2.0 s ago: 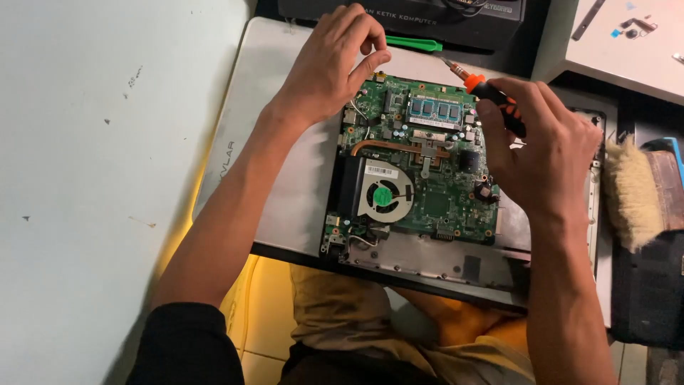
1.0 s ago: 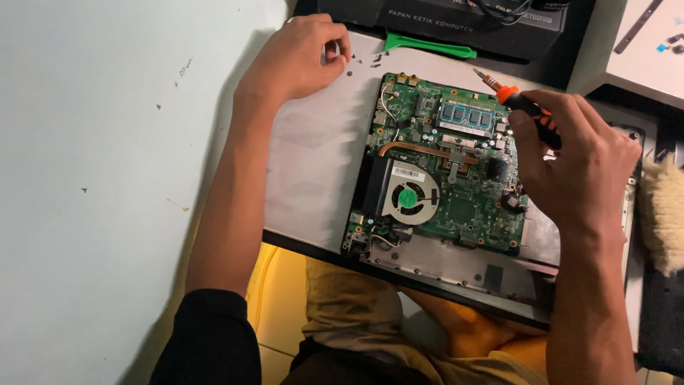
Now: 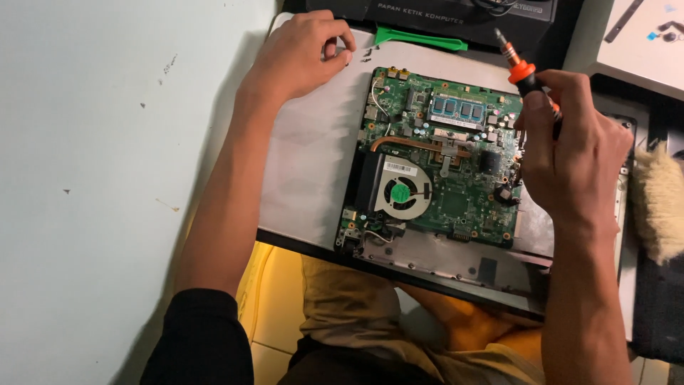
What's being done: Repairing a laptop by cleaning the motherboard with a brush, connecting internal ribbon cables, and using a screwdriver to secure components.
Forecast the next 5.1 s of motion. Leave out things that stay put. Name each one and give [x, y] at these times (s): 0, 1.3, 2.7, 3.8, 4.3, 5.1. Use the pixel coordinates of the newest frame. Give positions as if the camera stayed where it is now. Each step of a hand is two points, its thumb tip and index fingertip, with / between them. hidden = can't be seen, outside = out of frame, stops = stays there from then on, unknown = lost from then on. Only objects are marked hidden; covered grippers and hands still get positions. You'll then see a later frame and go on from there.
orange and black screwdriver: [528, 83] [654, 227] [522, 261] outside [470, 219] [404, 80]
small green wireless card: hidden outside outside outside [547, 238] [540, 92]
left hand: [343, 53]/[348, 57] [425, 148]/[428, 147] [528, 275]/[516, 280] outside [534, 240]/[531, 232] [445, 87]/[412, 87]
right hand: [540, 96]/[538, 85] [636, 211]/[613, 222] outside outside [540, 235]/[557, 225] [553, 86]/[541, 78]

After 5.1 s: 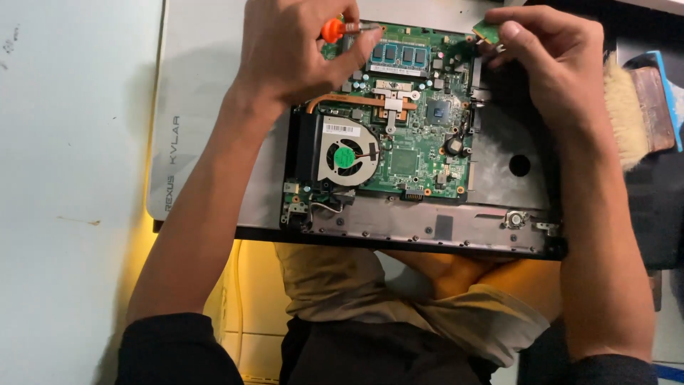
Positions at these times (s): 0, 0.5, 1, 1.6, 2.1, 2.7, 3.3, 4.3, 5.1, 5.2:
orange and black screwdriver: [336, 30] [289, 11] outside [280, 3] [303, 16] [299, 13] [309, 20] outside outside outside
small green wireless card: [487, 32] [501, 33] [493, 55] [490, 13] [361, 29] [354, 48] [356, 46] [351, 26] [325, 48] [324, 49]
right hand: [501, 24]/[488, 16] [498, 30]/[504, 18] [501, 43]/[508, 39] [494, 28]/outside [367, 48]/[362, 8] [359, 64]/[360, 31] [360, 59]/[361, 30] [361, 21]/[354, 11] [329, 33]/[324, 45] [329, 34]/[320, 47]

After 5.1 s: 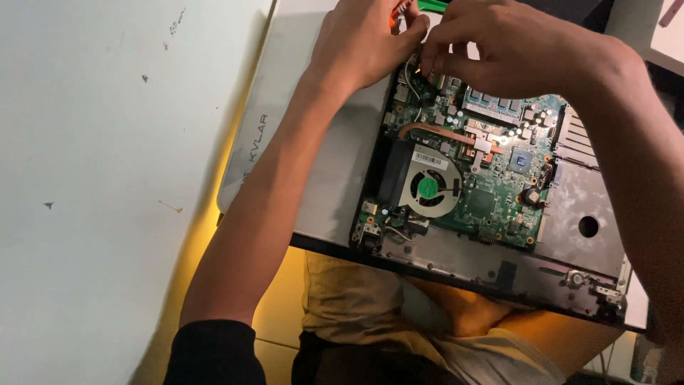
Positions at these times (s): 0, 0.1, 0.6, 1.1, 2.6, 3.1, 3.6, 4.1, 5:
orange and black screwdriver: [394, 18] [395, 17] [394, 12] [397, 14] [394, 39] [392, 41] stops
left hand: [417, 23]/[399, 27] [419, 22]/[398, 26] [413, 21]/[393, 26] [415, 18]/[395, 24] [421, 74]/[411, 74] [430, 75]/[418, 77] [430, 74]/[422, 74] [434, 74]/[420, 75] [433, 75]/[415, 78]
right hand: [438, 64]/[426, 73] [439, 65]/[423, 74] [439, 61]/[440, 64] [429, 96]/[434, 75] [434, 92]/[437, 69] [465, 68]/[453, 57] [452, 67]/[450, 61] [463, 59]/[453, 54] [456, 66]/[451, 63]

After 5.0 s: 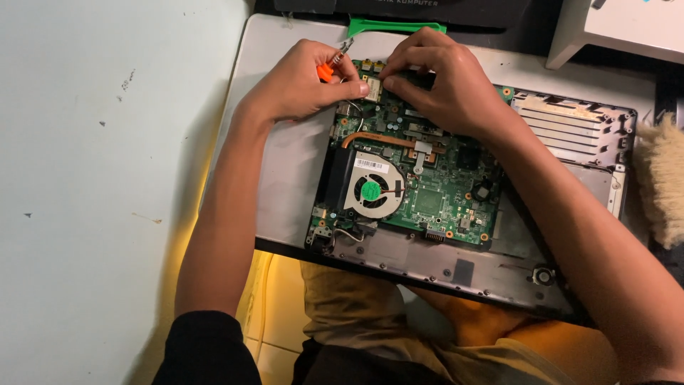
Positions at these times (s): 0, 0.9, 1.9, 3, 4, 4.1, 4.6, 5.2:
orange and black screwdriver: [327, 70] [329, 70] [330, 69] [332, 68] [303, 69] [299, 53] [322, 18] outside
left hand: [369, 90]/[355, 94] [374, 89]/[361, 94] [372, 92]/[355, 95] [374, 91]/[351, 91] [336, 23]/[337, 42] [311, 6]/[327, 40] outside [335, 46]/[337, 46]
right hand: [385, 80]/[382, 77] [387, 79]/[380, 77] [386, 83]/[377, 76] [371, 105]/[366, 78] [376, 97]/[366, 79] [376, 97]/[366, 76] [363, 81]/[364, 31] [493, 4]/[483, 5]

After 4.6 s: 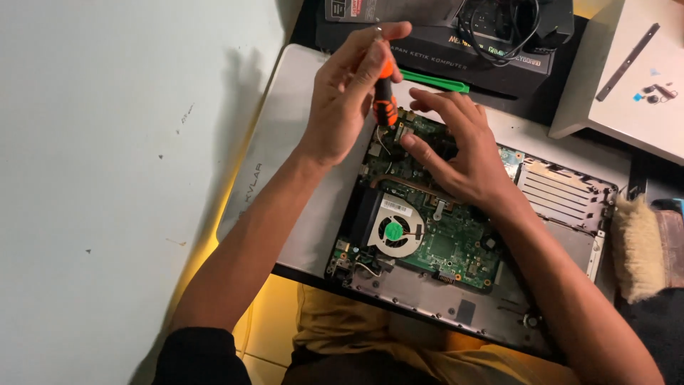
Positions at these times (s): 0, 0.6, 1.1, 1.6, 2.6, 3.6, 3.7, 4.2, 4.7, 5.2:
orange and black screwdriver: [384, 86] [509, 63] [476, 84] [471, 85] [465, 90] [456, 94] [457, 96] [452, 104] [457, 106] [473, 106]
tiny screw: hidden hidden hidden hidden [390, 98] [401, 83] [407, 85] [407, 93] [402, 96] [412, 104]
left hand: [381, 55]/[406, 32] [371, 92]/[374, 93] [377, 99]/[376, 99] [375, 99]/[378, 99] [379, 106]/[390, 96] [393, 83]/[398, 85] [397, 85]/[405, 86] [402, 92]/[406, 95] [399, 94]/[401, 94] [410, 102]/[411, 101]
right hand: [405, 139]/[409, 92] [523, 88]/[513, 85] [489, 88]/[489, 99] [485, 91]/[483, 102] [480, 96]/[476, 105] [472, 100]/[468, 110] [474, 103]/[465, 110] [464, 106]/[454, 106] [459, 109]/[457, 90] [484, 99]/[487, 99]

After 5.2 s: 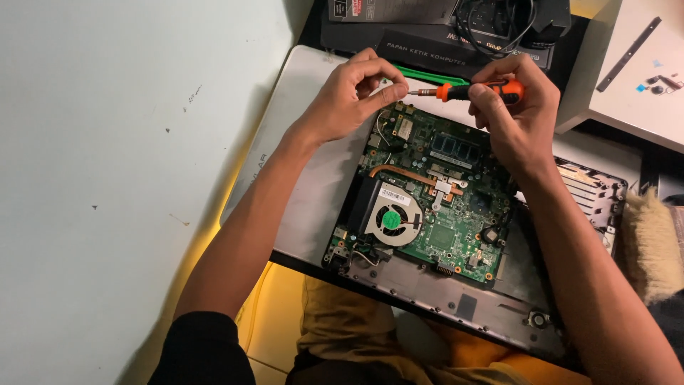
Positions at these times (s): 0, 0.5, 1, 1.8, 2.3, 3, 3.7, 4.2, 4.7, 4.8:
orange and black screwdriver: [466, 93] [449, 110] [437, 120] [397, 96] [427, 108] [457, 112] [476, 106] [470, 105] [452, 110] [447, 109]
tiny screw: [407, 92] [398, 129] [396, 131] [392, 132] [389, 133] [400, 118] [406, 105] [406, 103] [400, 93] [397, 93]
left hand: [405, 90]/[406, 90] [400, 132]/[399, 128] [397, 130]/[395, 133] [392, 119]/[394, 115] [384, 130]/[392, 134] [397, 114]/[395, 116] [401, 103]/[402, 107] [402, 101]/[405, 105] [397, 92]/[401, 96] [394, 91]/[398, 97]
right hand: [477, 85]/[480, 86] [442, 105]/[454, 98] [427, 118]/[441, 109] [390, 91]/[414, 90] [431, 98]/[431, 96] [483, 107]/[468, 100] [510, 109]/[498, 98] [505, 111]/[492, 96] [474, 127]/[462, 114] [474, 134]/[458, 114]

